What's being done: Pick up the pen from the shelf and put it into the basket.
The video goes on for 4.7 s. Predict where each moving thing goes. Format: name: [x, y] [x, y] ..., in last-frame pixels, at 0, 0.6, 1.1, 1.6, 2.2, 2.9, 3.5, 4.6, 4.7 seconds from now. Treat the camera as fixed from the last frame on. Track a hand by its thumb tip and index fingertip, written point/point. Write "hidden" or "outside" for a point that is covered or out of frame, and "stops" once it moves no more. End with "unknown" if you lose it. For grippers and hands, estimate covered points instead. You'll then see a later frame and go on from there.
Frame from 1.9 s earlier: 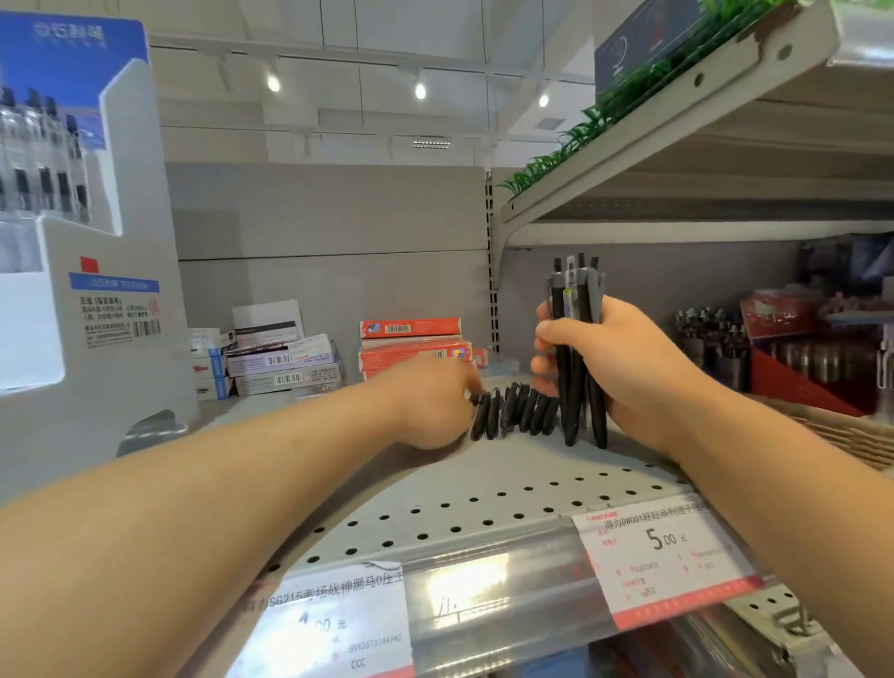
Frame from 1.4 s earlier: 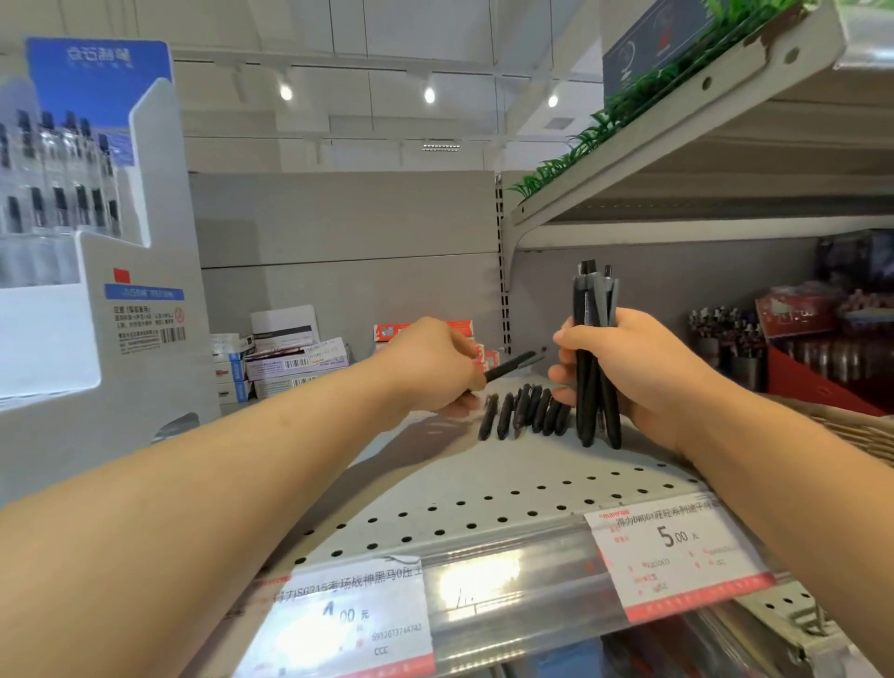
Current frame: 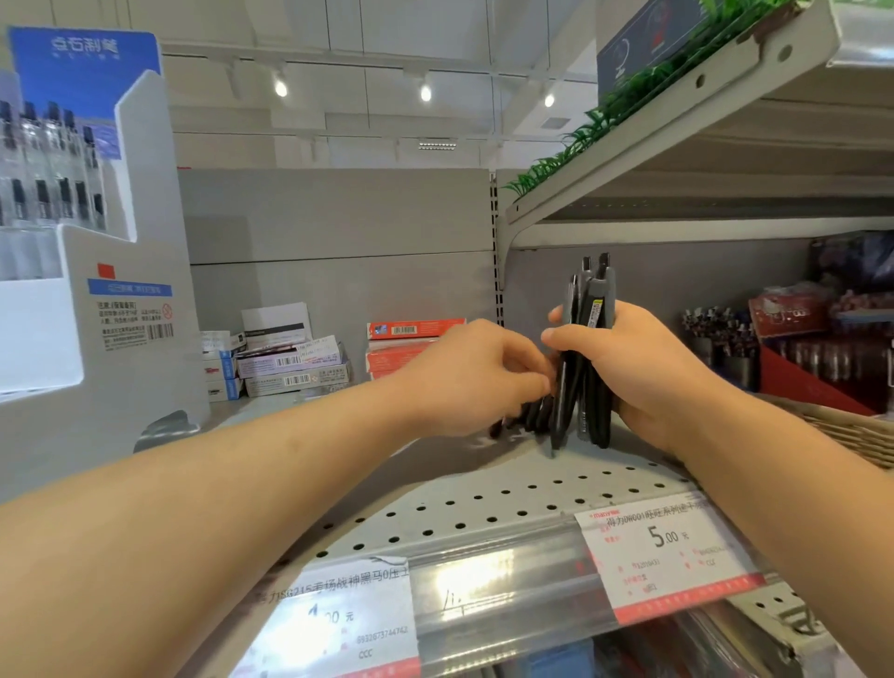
bunch of black pens: [591, 352] [593, 345] [593, 351] [598, 350] [592, 351] [579, 354] [726, 336] [771, 469] [771, 469]
black pen: hidden hidden [451, 394] [553, 358] hidden hidden hidden hidden hidden
black pen: [498, 415] [498, 415] [498, 415] [488, 407] [478, 400] [545, 363] hidden hidden hidden
small bunch of black pens: [539, 415] [539, 415] [539, 415] [539, 415] [539, 415] hidden hidden [521, 411] [528, 411]
left hand: [541, 372]/[554, 381] [473, 414]/[458, 407] [440, 408]/[428, 416] [536, 391]/[542, 390] [473, 410]/[455, 397] [546, 377]/[544, 376] [632, 380]/[620, 369] [523, 386]/[508, 398] [522, 389]/[511, 400]
right hand: [539, 329]/[543, 322] [543, 336]/[542, 312] [537, 344]/[542, 322] [531, 329]/[553, 341] [541, 334]/[546, 324] [529, 334]/[524, 331] [668, 362]/[675, 344] [594, 364]/[579, 359] [568, 371]/[555, 371]

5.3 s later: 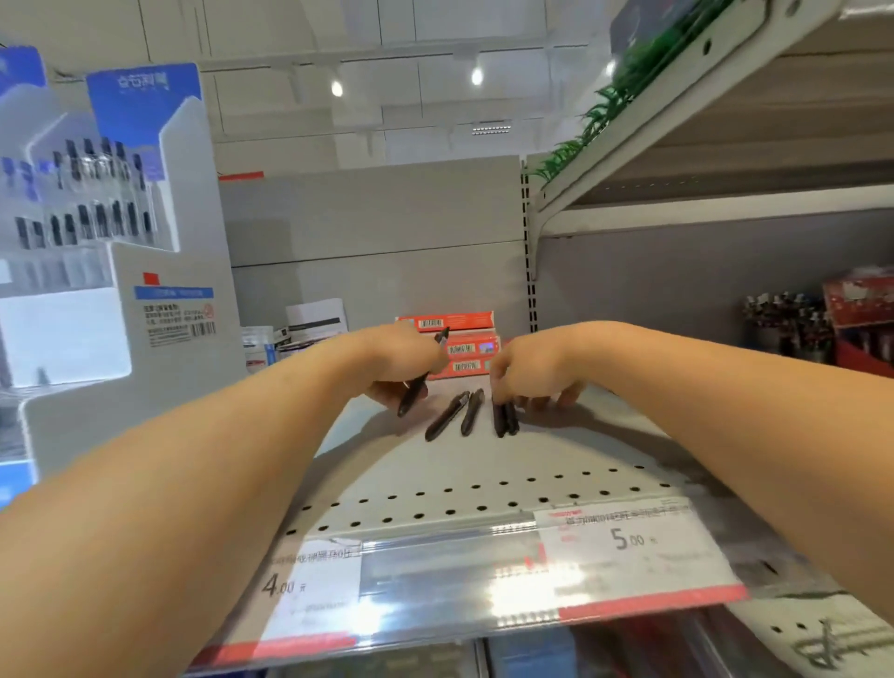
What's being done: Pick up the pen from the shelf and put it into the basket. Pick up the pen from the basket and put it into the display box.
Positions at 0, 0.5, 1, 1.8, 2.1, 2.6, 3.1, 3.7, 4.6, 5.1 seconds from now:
small bunch of black pens: [422, 375] [440, 402] [447, 398] [469, 345] [493, 343] [511, 351] [656, 294] [821, 450] [832, 496] [832, 496]
black pen: [472, 412] [472, 412] [472, 412] [496, 363] [502, 335] hidden hidden hidden hidden hidden
left hand: [433, 363]/[426, 372] [449, 381]/[446, 391] [467, 386]/[454, 397] [491, 343]/[498, 349] [521, 342]/[528, 315] [537, 376]/[557, 349] [632, 374]/[617, 353] [701, 472]/[668, 453] [708, 500]/[669, 491] [674, 410]/[658, 406]
right hand: [493, 392]/[500, 400] [498, 392]/[511, 394] [521, 384]/[549, 389] [508, 347]/[504, 346] [516, 323]/[494, 326] [480, 329]/[484, 343] [616, 280]/[618, 307] [806, 490]/[762, 464] [881, 529]/[751, 474] [784, 464]/[745, 465]

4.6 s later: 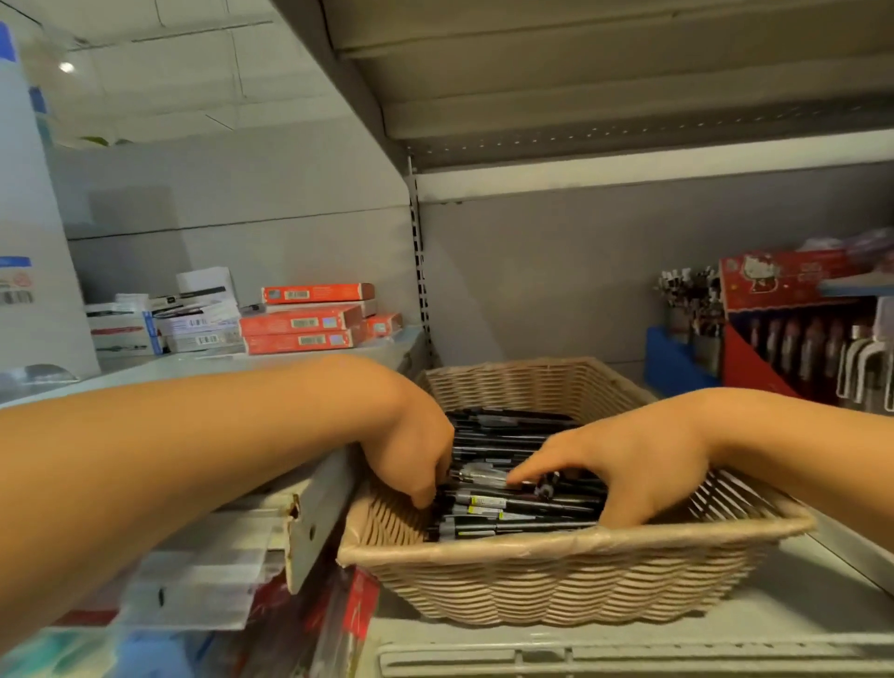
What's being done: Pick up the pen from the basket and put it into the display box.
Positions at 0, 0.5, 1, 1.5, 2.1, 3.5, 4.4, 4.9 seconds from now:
bunch of black and clear pens: hidden hidden hidden [543, 392] [573, 369] [565, 403] [571, 394] [572, 402]
left hand: [438, 499]/[428, 485] [477, 398]/[478, 392] [493, 425]/[485, 421] [527, 354]/[530, 356] [543, 459]/[584, 460] [486, 445]/[476, 439] [506, 412]/[498, 411] [466, 460]/[452, 444]
right hand: [579, 550]/[495, 475] [563, 466]/[531, 463] [502, 395]/[486, 391] [527, 403]/[520, 387] [542, 368]/[539, 378] [532, 398]/[550, 406] [535, 379]/[549, 386] [542, 402]/[563, 409]

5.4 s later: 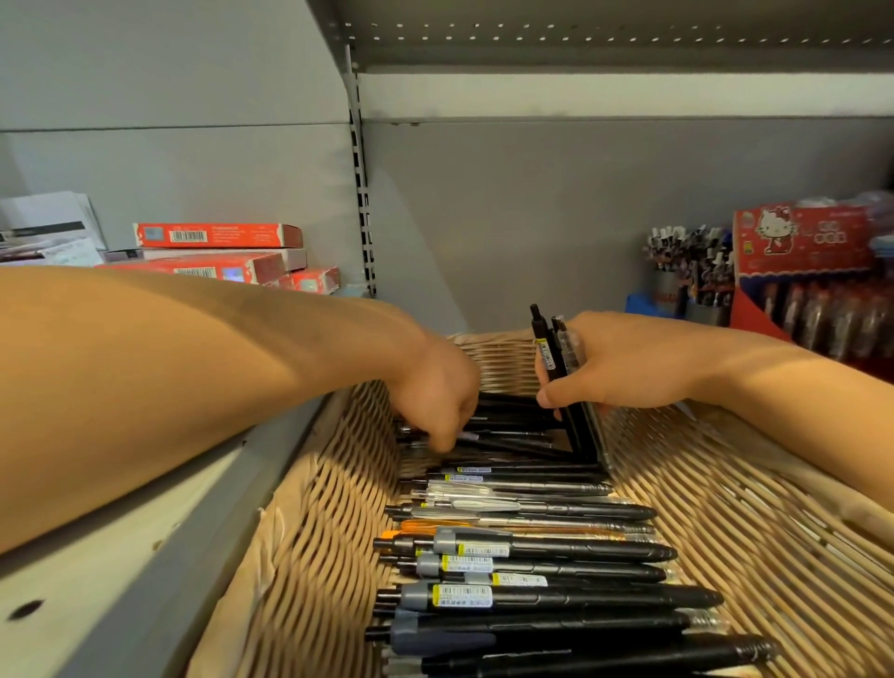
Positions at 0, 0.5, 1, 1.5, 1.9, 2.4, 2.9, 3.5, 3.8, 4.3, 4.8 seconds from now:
left hand: [449, 442]/[444, 436] [514, 375]/[513, 383] [461, 446]/[469, 439] [475, 438]/[482, 430] [530, 367]/[541, 339] [449, 466]/[462, 466] [511, 402]/[502, 409] [504, 381]/[509, 379] [469, 475]/[475, 482] [520, 386]/[519, 388] [535, 364]/[542, 321]
right hand: [527, 391]/[553, 397] [527, 379]/[549, 368] [533, 404]/[540, 396] [528, 391]/[545, 396] [519, 366]/[517, 348] [530, 415]/[539, 399] [528, 391]/[543, 386] [528, 380]/[544, 362] [525, 387]/[546, 354] [526, 393]/[532, 374] [525, 385]/[527, 366]

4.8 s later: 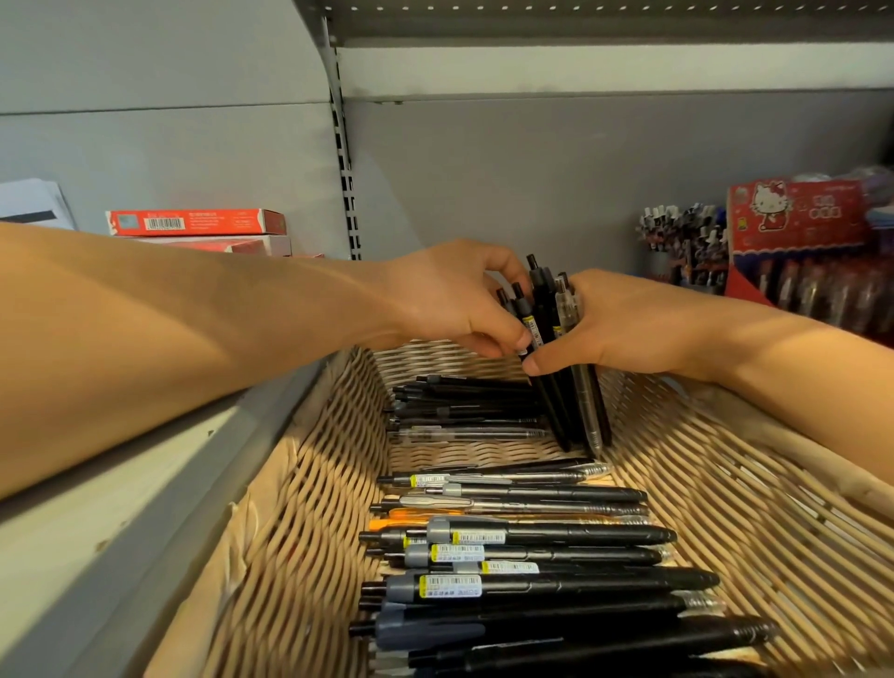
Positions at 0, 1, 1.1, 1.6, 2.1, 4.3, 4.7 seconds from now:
bunch of black and clear pens: [559, 358] [554, 366] [554, 361] [568, 348] [505, 215] hidden hidden
clear gray pen: [469, 433] [495, 454] [490, 417] [533, 359] [451, 236] hidden hidden
left hand: [525, 346]/[532, 302] [435, 450]/[425, 444] [480, 418]/[463, 420] [530, 300]/[526, 289] [475, 50]/[475, 79] unknown
right hand: [515, 368]/[517, 349] [505, 373]/[507, 359] [507, 371]/[506, 360] [516, 360]/[512, 341] [421, 184]/[417, 161] unknown

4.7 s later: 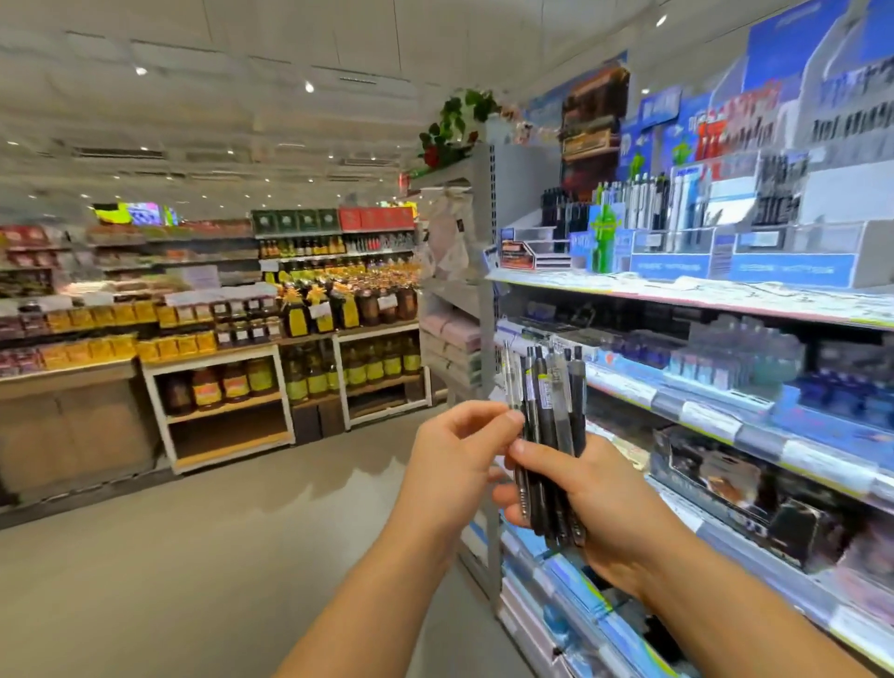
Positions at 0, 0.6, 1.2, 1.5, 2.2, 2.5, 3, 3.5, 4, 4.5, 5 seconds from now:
bunch of black and clear pens: [549, 445] [517, 319] [503, 267] [526, 238] [553, 204] [558, 217] stops
clear gray pen: [514, 431] [486, 306] [486, 267] [509, 230] [527, 197] [535, 195] [533, 199] [540, 206] [540, 208] hidden hidden
black pen with gray clip: hidden hidden hidden hidden hidden hidden [551, 211] [551, 212] [550, 213] [544, 214] [529, 193]
left hand: [511, 412]/[513, 404] [487, 292]/[495, 286] [488, 262]/[490, 250] [507, 224]/[509, 212] [527, 187]/[525, 166] [534, 190]/[536, 170] [532, 189]/[535, 170] [538, 199]/[542, 187] [538, 201]/[543, 186] [533, 193]/[533, 171] [523, 179]/[519, 164]
right hand: [506, 446]/[495, 441] [494, 317]/[488, 315] [490, 269]/[485, 263] [515, 239]/[514, 238] [544, 209]/[544, 207] [548, 220]/[549, 217] stops

